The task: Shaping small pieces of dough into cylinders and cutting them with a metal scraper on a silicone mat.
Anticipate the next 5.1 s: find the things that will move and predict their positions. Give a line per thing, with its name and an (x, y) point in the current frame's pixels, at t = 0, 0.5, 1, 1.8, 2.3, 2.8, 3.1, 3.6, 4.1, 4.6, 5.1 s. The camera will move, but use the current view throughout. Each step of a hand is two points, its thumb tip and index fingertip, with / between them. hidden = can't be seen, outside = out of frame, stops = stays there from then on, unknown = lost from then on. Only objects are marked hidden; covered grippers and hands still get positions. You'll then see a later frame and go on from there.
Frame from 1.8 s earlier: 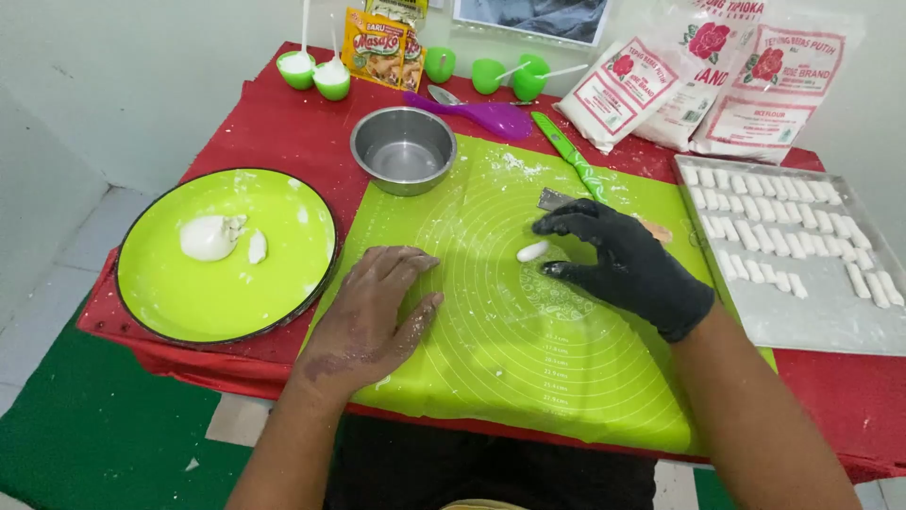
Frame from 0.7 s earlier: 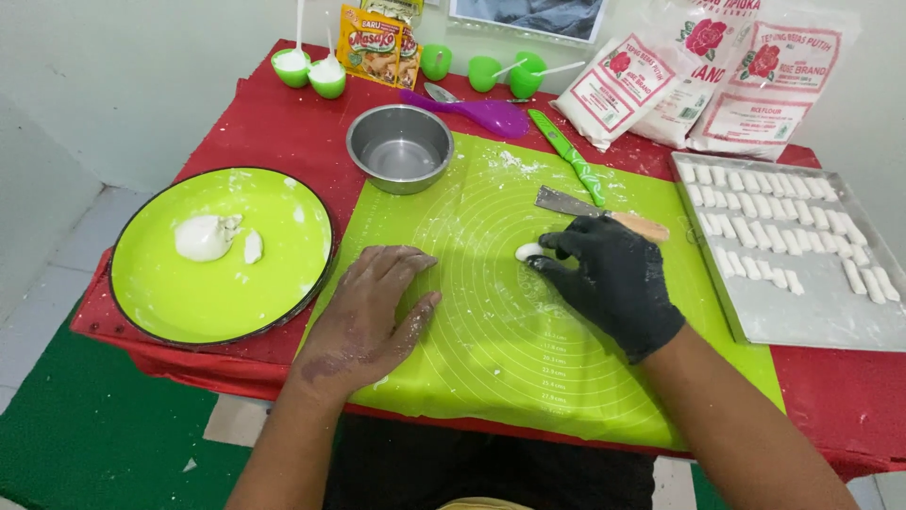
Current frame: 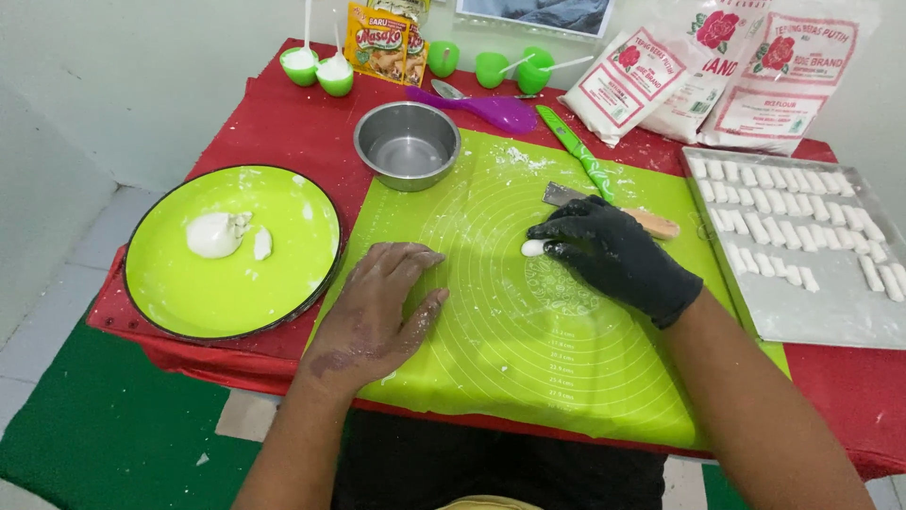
small white dough cylinder: (535, 248) (529, 252) (542, 264) (533, 243) (537, 259) (545, 266) (557, 269) (559, 276) (535, 244) (538, 257) (554, 272)
right hand: (538, 249)/(521, 236) (540, 263)/(519, 248) (545, 272)/(532, 260) (529, 257)/(542, 233) (545, 261)/(531, 255) (549, 267)/(534, 259) (560, 272)/(543, 234) (548, 292)/(537, 273) (541, 254)/(525, 221) (568, 268)/(534, 260) (580, 275)/(556, 268)

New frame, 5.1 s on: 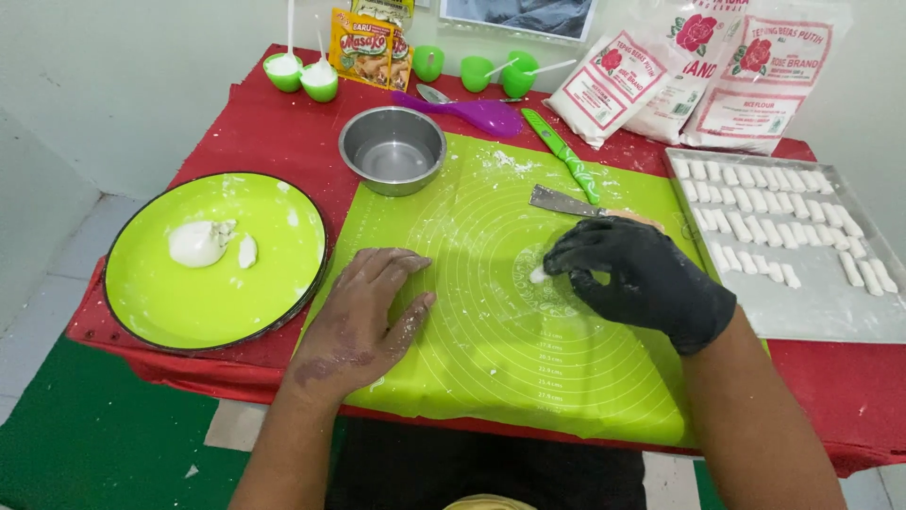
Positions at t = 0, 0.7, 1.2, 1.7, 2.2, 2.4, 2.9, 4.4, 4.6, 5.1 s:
small white dough cylinder: (541, 273) (549, 276) (541, 265) (539, 266) (534, 257) (532, 254) (527, 246) (512, 249) (516, 246) (521, 246)
right hand: (567, 276)/(543, 270) (549, 286)/(546, 248) (552, 244)/(538, 229) (561, 304)/(540, 255) (495, 282)/(483, 221) (480, 219)/(465, 176) (552, 311)/(532, 273) (493, 227)/(475, 179) (520, 284)/(507, 222) (474, 237)/(462, 188)

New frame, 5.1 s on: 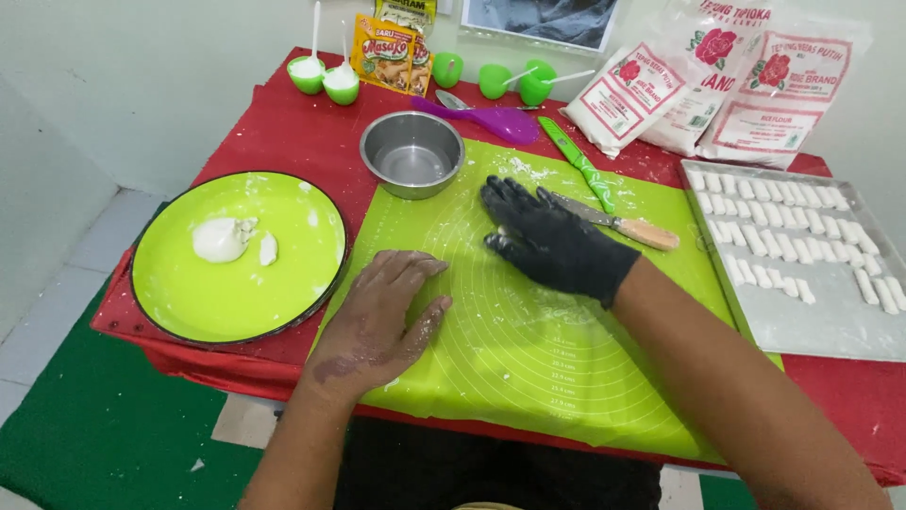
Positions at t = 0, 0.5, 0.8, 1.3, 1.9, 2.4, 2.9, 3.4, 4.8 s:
small white dough cylinder: (537, 253) (541, 254) (545, 264) (563, 277) (545, 260) (530, 247) (537, 253) (544, 259) hidden
right hand: (490, 242)/(479, 193) (567, 318)/(555, 278) (561, 324)/(543, 254) (610, 368)/(593, 304) (510, 280)/(495, 224) (548, 329)/(534, 257) (481, 252)/(472, 196) (586, 339)/(574, 287) (547, 347)/(528, 270)

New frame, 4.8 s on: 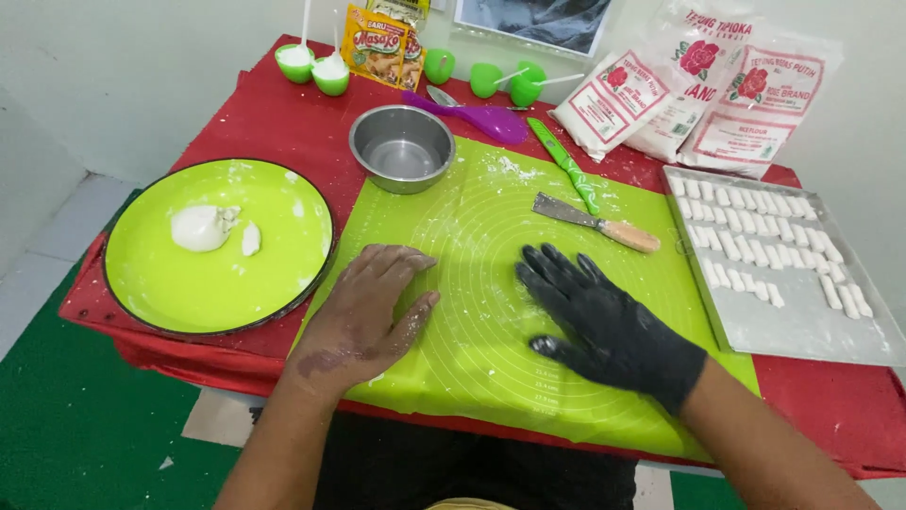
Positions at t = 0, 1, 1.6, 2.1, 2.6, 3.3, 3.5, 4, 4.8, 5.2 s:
small white dough cylinder: hidden (547, 273) (547, 274) (548, 275) (531, 274) (557, 286) (559, 287) (552, 277) (544, 263) (536, 265)
right hand: (533, 345)/(516, 268) (581, 374)/(563, 307) (509, 297)/(497, 238) (578, 370)/(556, 302) (544, 333)/(532, 265) (570, 383)/(554, 299) (563, 397)/(546, 305) (501, 300)/(491, 235) (585, 318)/(571, 242) (547, 324)/(537, 254)

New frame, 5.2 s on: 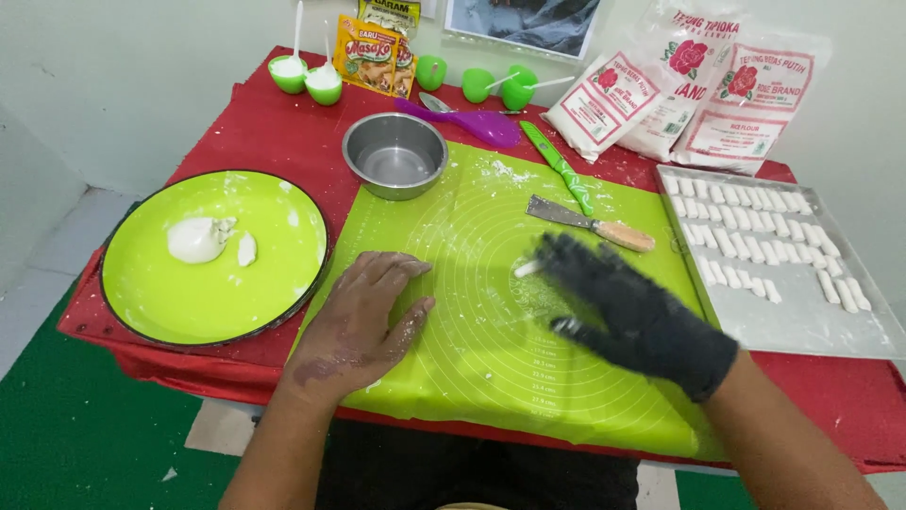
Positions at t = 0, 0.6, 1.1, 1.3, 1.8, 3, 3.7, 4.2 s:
small white dough cylinder: (531, 266) (553, 265) stops
metal scraper with wooden handle: (590, 224) (590, 224) (654, 175) (673, 189) (624, 192) (601, 210) (598, 211) (590, 217)
right hand: (543, 325)/(531, 256) (604, 241)/(607, 223) (658, 174)/(676, 160) (683, 169)/(692, 162) (613, 202)/(620, 193) (587, 218)/(589, 217) (577, 219)/(586, 220) (571, 222)/(586, 219)

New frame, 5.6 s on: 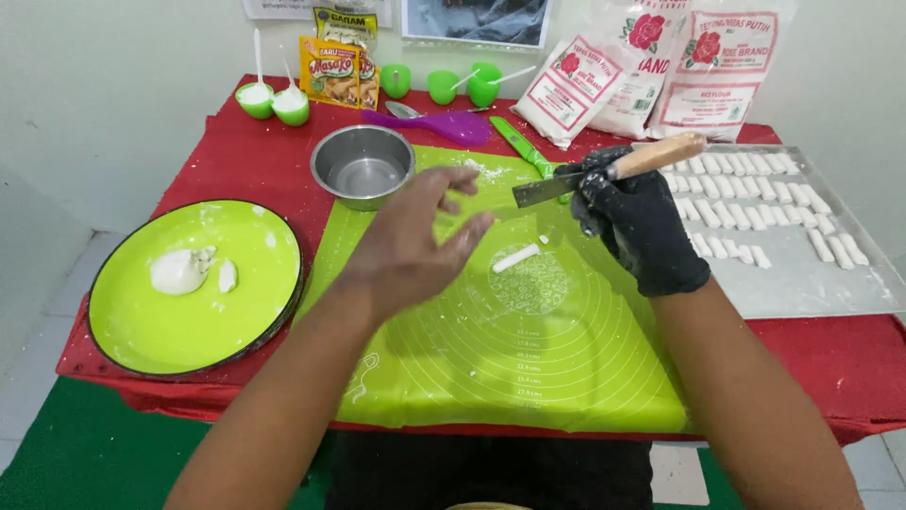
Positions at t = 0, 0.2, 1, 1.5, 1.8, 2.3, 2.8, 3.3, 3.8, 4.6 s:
metal scraper with wooden handle: (606, 171) (607, 186) (582, 198) (581, 188) (597, 179) (545, 224) (532, 227) (521, 232) (521, 235) (550, 212)
left hand: (487, 224)/(476, 179) (497, 166)/(492, 146) (509, 213)/(501, 208) (495, 194)/(500, 195) (481, 179)/(487, 193) (477, 207)/(483, 210) stops
right hand: (580, 180)/(590, 175) (589, 182)/(591, 178) (552, 205)/(555, 185) (549, 196)/(558, 176) (569, 180)/(572, 168) (517, 225)/(526, 239) (512, 230)/(519, 238) (501, 238)/(514, 242) (497, 239)/(501, 239) (530, 207)/(537, 215)

